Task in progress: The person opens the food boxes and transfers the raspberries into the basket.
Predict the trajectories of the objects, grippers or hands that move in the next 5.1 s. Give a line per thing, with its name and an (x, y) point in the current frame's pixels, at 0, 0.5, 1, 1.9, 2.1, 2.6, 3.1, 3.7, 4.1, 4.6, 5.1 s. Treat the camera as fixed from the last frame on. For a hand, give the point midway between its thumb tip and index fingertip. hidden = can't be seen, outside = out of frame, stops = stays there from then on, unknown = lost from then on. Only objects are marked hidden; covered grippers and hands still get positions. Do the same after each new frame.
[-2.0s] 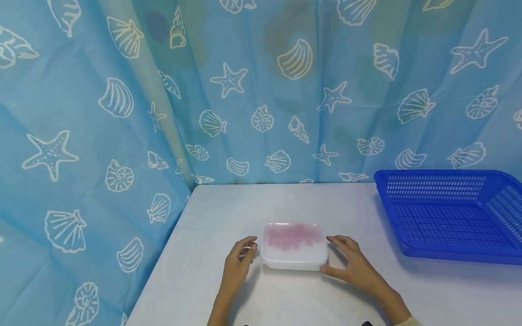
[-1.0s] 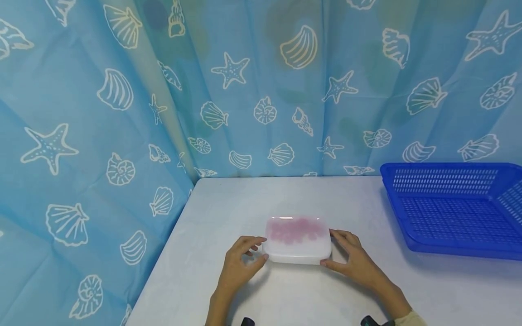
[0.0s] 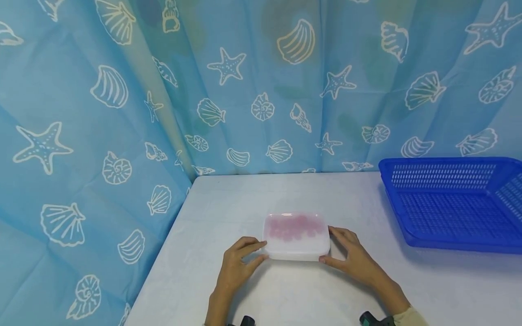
translucent plastic lid: (296, 234) (296, 231) (295, 225) (269, 207) (263, 207) (253, 217) (249, 219) stops
left hand: (270, 247) (269, 244) (268, 238) (254, 230) (250, 230) (244, 229) (238, 231) (236, 238) (234, 238) (235, 240) (248, 232)

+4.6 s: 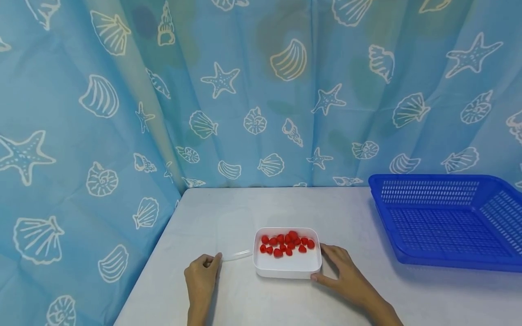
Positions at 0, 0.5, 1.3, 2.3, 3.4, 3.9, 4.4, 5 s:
red raspberry: (278, 253) (278, 253) (278, 253) (278, 253) (278, 253) (278, 253) (277, 252) (303, 242)
left hand: (224, 254) (238, 246) (257, 245) (260, 248) stops

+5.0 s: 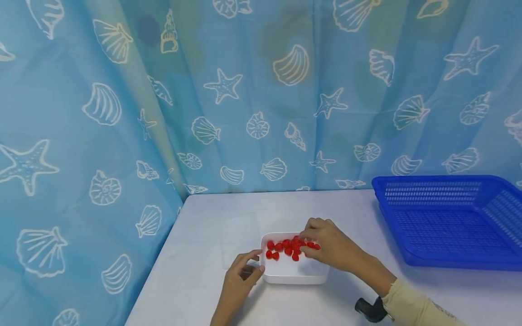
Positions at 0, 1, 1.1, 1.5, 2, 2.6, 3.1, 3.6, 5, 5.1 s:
red raspberry: (310, 245) (385, 194) (391, 190) (397, 184) (400, 191) (396, 208) (397, 214) stops
right hand: (302, 243) (388, 197) (393, 194) (399, 186) (399, 193) (395, 209) (395, 214) (393, 193) (314, 237) (310, 238)

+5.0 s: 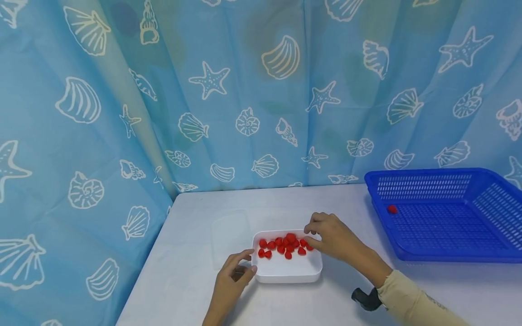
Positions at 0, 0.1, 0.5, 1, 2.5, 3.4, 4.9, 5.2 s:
red raspberry: (291, 237) (291, 237) (291, 237) (290, 238) (393, 196) (405, 184) (402, 205) (402, 206)
right hand: (306, 235) (303, 236) (297, 239) (294, 238) (395, 200) (405, 185) (402, 207) (400, 201)

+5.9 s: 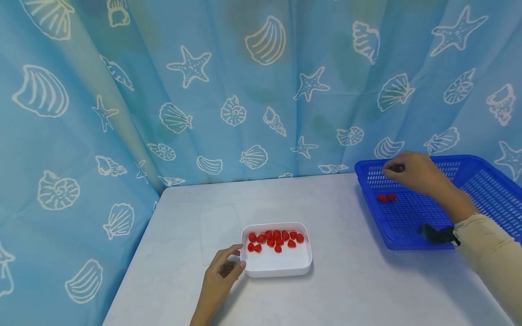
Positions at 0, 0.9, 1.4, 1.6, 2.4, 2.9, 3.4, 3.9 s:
red raspberry: (278, 248) (278, 248) (278, 248) (278, 248) (277, 247) (279, 247) (287, 241) (300, 231)
right hand: (381, 173) (306, 225) (288, 239) (284, 243) (279, 245) (282, 246) (290, 238) (304, 231)

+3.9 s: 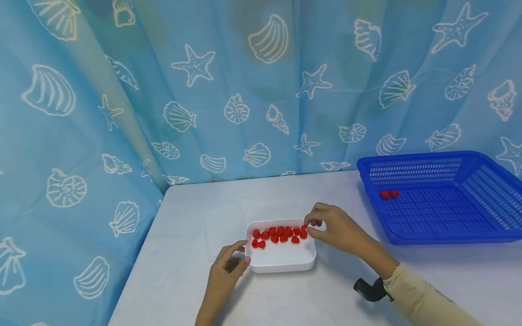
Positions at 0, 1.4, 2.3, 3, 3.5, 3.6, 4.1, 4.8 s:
red raspberry: (304, 227) (352, 200) (374, 186) (388, 182) (392, 180) (393, 179) (395, 170) (401, 180)
right hand: (308, 227) (357, 201) (377, 186) (391, 183) (394, 180) (396, 178) (394, 170) (401, 180)

